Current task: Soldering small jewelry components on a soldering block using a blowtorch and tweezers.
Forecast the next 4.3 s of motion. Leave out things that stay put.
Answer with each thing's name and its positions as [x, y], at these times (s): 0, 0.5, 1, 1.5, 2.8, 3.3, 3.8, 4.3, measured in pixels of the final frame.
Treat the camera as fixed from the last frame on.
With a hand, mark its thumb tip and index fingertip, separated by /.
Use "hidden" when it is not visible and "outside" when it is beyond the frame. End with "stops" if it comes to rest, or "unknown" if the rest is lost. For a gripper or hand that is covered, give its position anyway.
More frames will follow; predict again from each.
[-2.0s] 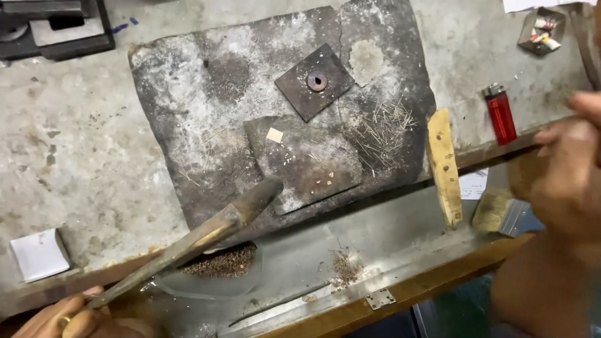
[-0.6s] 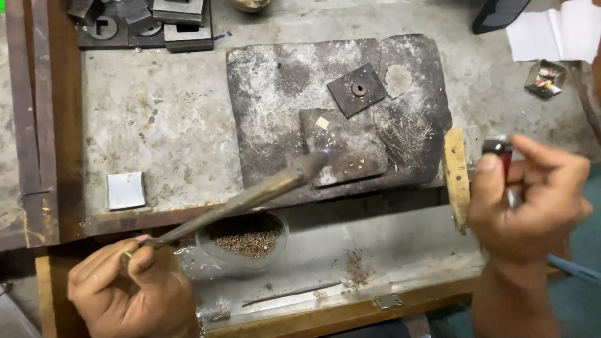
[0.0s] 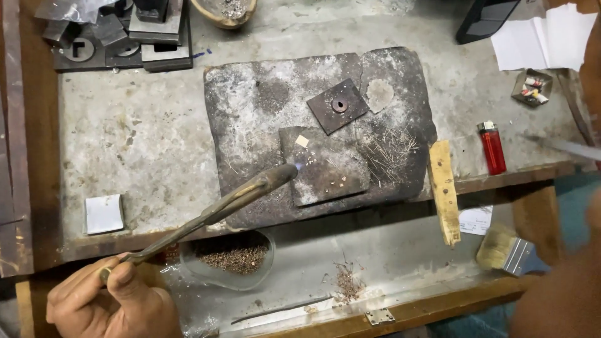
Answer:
brass blowtorch: [211, 216] [215, 218] [217, 220] [229, 221] [250, 220] [250, 223] [253, 225] [244, 225]
steel tweezers: [568, 147] [503, 132] [492, 136] [484, 166] [416, 203] stops
left hand: [121, 262]/[119, 264] [126, 258]/[131, 253] [126, 258]/[115, 262] [137, 250]/[134, 259] [168, 244]/[160, 245] [167, 245]/[158, 245] [167, 244]/[161, 245] [157, 248]/[149, 248]
right hand: [553, 148]/[548, 141] [498, 125]/[523, 128] [468, 120]/[489, 134] [459, 170]/[483, 161] [417, 208]/[437, 204] [416, 215]/[434, 207] stops

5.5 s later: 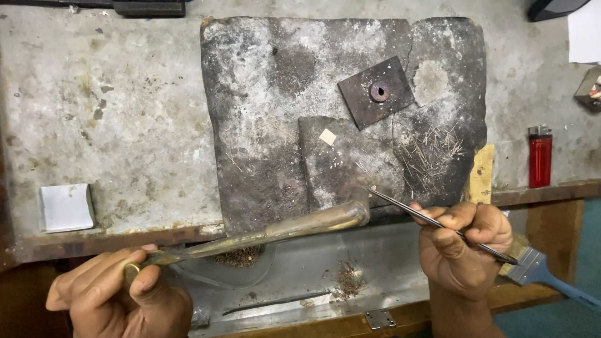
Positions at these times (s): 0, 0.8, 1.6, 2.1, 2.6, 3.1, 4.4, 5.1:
brass blowtorch: [255, 236] [244, 237] [224, 230] [227, 230] [224, 231] [223, 232] [245, 238] [234, 237]
steel tweezers: [443, 226] [442, 226] [441, 243] [439, 246] [451, 267] [464, 253] [445, 229] [443, 229]
tiny gold jewelry component: hidden hidden [355, 200] [357, 182] stops
left hand: [143, 263]/[135, 257] [128, 267]/[118, 264] [113, 271]/[105, 260] [113, 270]/[102, 263] [109, 273]/[95, 265] [108, 275]/[103, 264] [132, 265]/[125, 259] [118, 265]/[113, 260]
right hand: [442, 238]/[469, 238] [442, 239]/[471, 236] [431, 253]/[466, 253] [418, 257]/[449, 258] [436, 284]/[470, 278] [435, 263]/[469, 262] [445, 238]/[471, 237] [442, 236]/[467, 236]

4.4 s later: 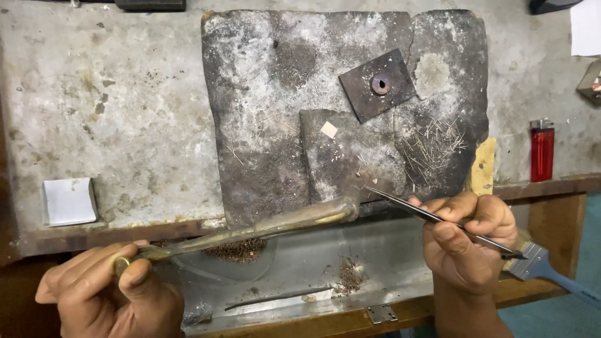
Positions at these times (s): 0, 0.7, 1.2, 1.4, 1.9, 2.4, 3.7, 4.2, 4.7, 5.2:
brass blowtorch: [246, 233] [235, 232] [237, 230] [231, 229] [245, 228] [258, 239] [256, 241] [261, 239] [263, 238] [249, 238]
steel tweezers: [445, 223] [443, 223] [443, 222] [443, 226] [444, 223] [449, 229] [436, 236] stops
left hand: [133, 259]/[127, 254] [120, 260]/[115, 255] [120, 258]/[111, 258] [118, 258]/[110, 255] [132, 257]/[125, 251] [141, 258]/[132, 258] [140, 261]/[129, 259] [149, 258]/[135, 257] [152, 255]/[138, 256] [135, 264]/[123, 260]
right hand: [445, 232]/[470, 230] [442, 230]/[467, 229] [443, 230]/[469, 231] [448, 236]/[468, 232] [444, 231]/[467, 231] [450, 236]/[476, 239] [439, 247]/[463, 252] stops

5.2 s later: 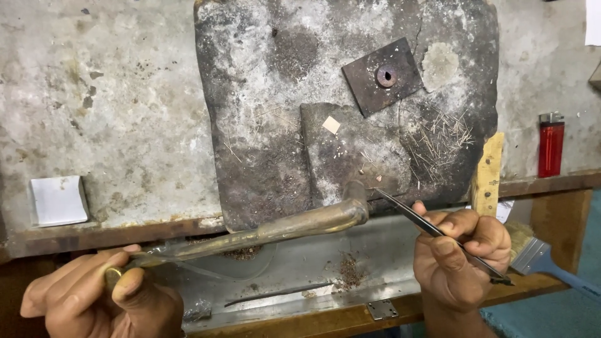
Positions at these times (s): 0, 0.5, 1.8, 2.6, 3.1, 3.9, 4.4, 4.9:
brass blowtorch: [247, 238] [234, 235] [235, 233] [223, 226] [218, 224] [223, 231] [242, 230] [268, 231]
steel tweezers: [443, 236] [444, 234] [588, 203] [565, 168] [568, 173] [581, 214] [506, 211] [472, 220]
left hand: [127, 268]/[116, 263] [112, 270]/[99, 263] [111, 275]/[102, 263] [92, 273]/[108, 256] [88, 278]/[97, 255] [98, 278]/[86, 266] [127, 265]/[121, 259] [155, 264]/[145, 256]
right hand: [444, 246]/[470, 250] [448, 246]/[472, 249] [560, 186]/outside [523, 156]/[572, 169] [519, 177]/[560, 181] [569, 219]/[600, 210] [495, 211]/[530, 216] [471, 229]/[496, 226]

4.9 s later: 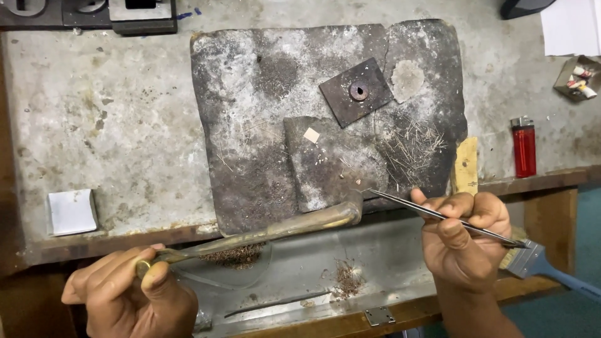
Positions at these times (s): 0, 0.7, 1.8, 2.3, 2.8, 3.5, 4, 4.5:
brass blowtorch: [258, 235] [256, 230] [265, 228] [269, 234] [269, 232] [244, 234] [243, 234] [239, 238]
steel tweezers: [448, 219] [448, 218] [447, 214] [448, 214] [450, 214] [450, 215] [428, 265] [469, 301]
left hand: [155, 263]/[147, 258] [156, 257]/[146, 254] [164, 252]/[157, 247] [164, 252]/[156, 248] [165, 251]/[156, 249] [140, 262]/[129, 258] [140, 266]/[129, 264] [129, 269]/[126, 265]
right hand: [448, 227]/[470, 223] [446, 224]/[470, 222] [449, 220]/[470, 216] [450, 222]/[470, 215] [449, 221]/[471, 215] [451, 221]/[471, 215] [411, 270]/[436, 267] [438, 306]/[468, 301]

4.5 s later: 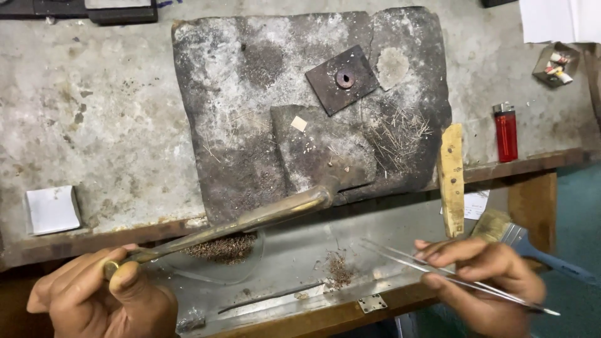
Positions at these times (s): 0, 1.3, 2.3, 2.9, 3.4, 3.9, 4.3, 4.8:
brass blowtorch: [231, 226] [149, 211] [90, 206] [204, 221] [204, 217] [200, 217] stops
steel tweezers: [458, 278] [500, 156] [356, 141] [437, 210] [447, 214] [436, 213] [412, 244] [413, 227]
tiny gold jewelry component: [347, 169] [347, 169] [347, 169] [347, 169] [347, 169] [346, 165] [333, 174] [333, 175]
left hand: [117, 260]/[115, 257] [1, 298]/[13, 282] outside [79, 265]/[72, 272] [89, 260]/[83, 265] [84, 261]/[82, 262] stops
right hand: [428, 284]/[457, 278] [481, 150]/[526, 166] [311, 137]/[352, 137] [398, 208]/[446, 211] [423, 216]/[460, 212] [413, 215]/[448, 214] [383, 249]/[427, 249] [389, 229]/[427, 235]

